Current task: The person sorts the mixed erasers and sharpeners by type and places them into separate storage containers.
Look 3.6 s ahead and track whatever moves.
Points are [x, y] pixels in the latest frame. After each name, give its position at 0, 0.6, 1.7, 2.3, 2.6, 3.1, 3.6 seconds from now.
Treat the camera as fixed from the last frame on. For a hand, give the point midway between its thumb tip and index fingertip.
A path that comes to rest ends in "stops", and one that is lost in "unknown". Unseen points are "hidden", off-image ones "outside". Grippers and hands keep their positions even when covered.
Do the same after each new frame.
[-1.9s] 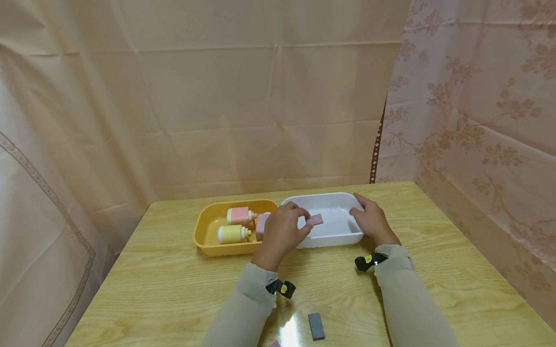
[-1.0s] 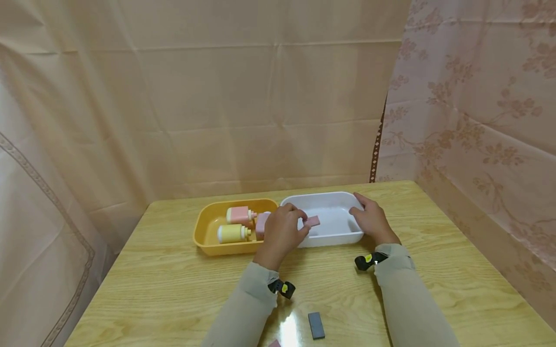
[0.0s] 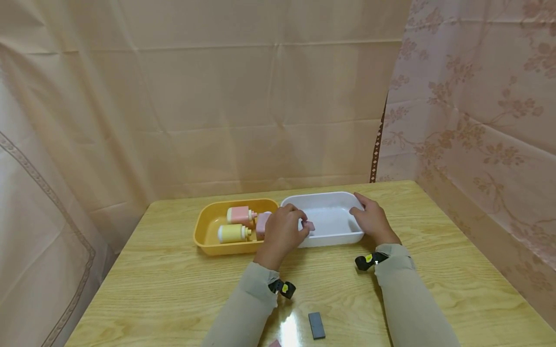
pink eraser: [308, 226] hidden hidden hidden hidden [298, 234] [298, 234]
left hand: [309, 225] [308, 226] [311, 229] [309, 248] [308, 256] [309, 275] [314, 292]

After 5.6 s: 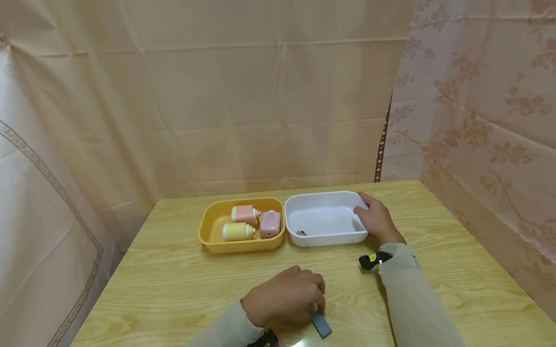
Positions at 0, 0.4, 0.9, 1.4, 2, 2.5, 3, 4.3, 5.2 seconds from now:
grey eraser: [321, 325] [322, 324] [323, 316] [325, 298] [330, 274] [328, 247] [324, 229] [313, 215] [313, 219]
left hand: [316, 315] [317, 315] [318, 310] [319, 293] [325, 270] [323, 246] [318, 230] [309, 218] [308, 221]

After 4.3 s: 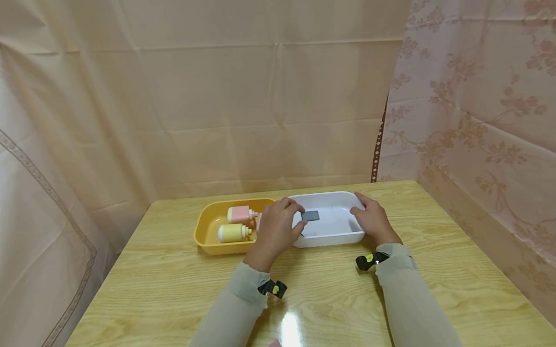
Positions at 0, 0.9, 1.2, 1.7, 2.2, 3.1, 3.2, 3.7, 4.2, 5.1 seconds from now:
grey eraser: [310, 216] [309, 220] [309, 221] [306, 224] [304, 226] hidden hidden hidden hidden [296, 229]
left hand: [306, 219] [305, 221] [305, 222] [306, 223] [306, 225] [306, 225] [306, 225] [308, 225] [304, 227] [283, 244]

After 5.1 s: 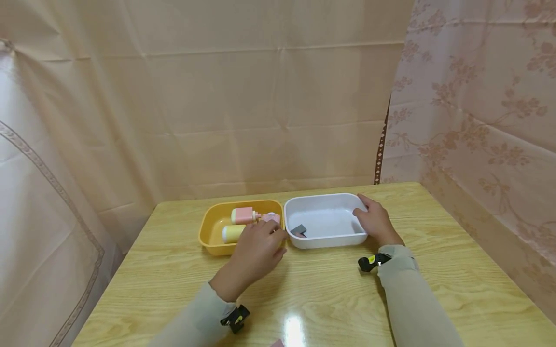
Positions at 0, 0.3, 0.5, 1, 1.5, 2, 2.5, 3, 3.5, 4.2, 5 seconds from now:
black eraser: hidden [234, 321] [234, 321] [234, 321] [234, 321] [234, 321] [236, 320] [244, 309] [254, 295] [265, 276] [283, 251]
left hand: [286, 244] [274, 254] [265, 263] [255, 287] [239, 304] [232, 318] [231, 320] [238, 310] [250, 297] [261, 277] [278, 253]

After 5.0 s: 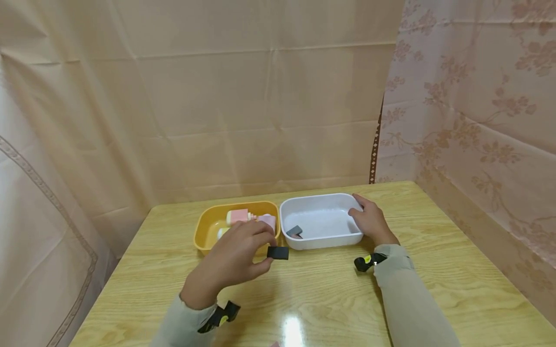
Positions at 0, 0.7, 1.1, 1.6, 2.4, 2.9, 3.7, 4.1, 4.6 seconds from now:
black eraser: [278, 253] [287, 237] [292, 226] [292, 223] [295, 214] [294, 213] [294, 216] [295, 219] [297, 222]
left hand: [273, 255] [283, 238] [286, 229] [287, 225] [292, 216] [292, 215] [291, 218] [292, 221] [293, 223]

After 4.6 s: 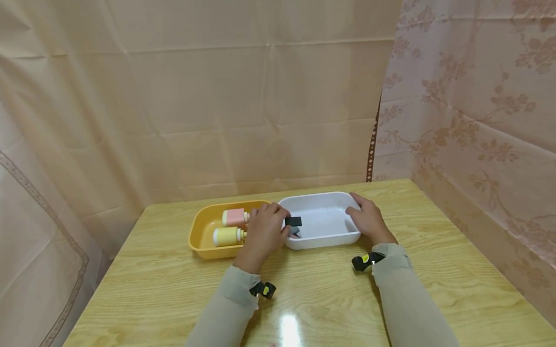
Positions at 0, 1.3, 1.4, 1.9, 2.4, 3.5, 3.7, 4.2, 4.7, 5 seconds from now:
left hand: [290, 222] [292, 227] [293, 226] [291, 230] [284, 241] [267, 292] [266, 300] [274, 341] outside outside

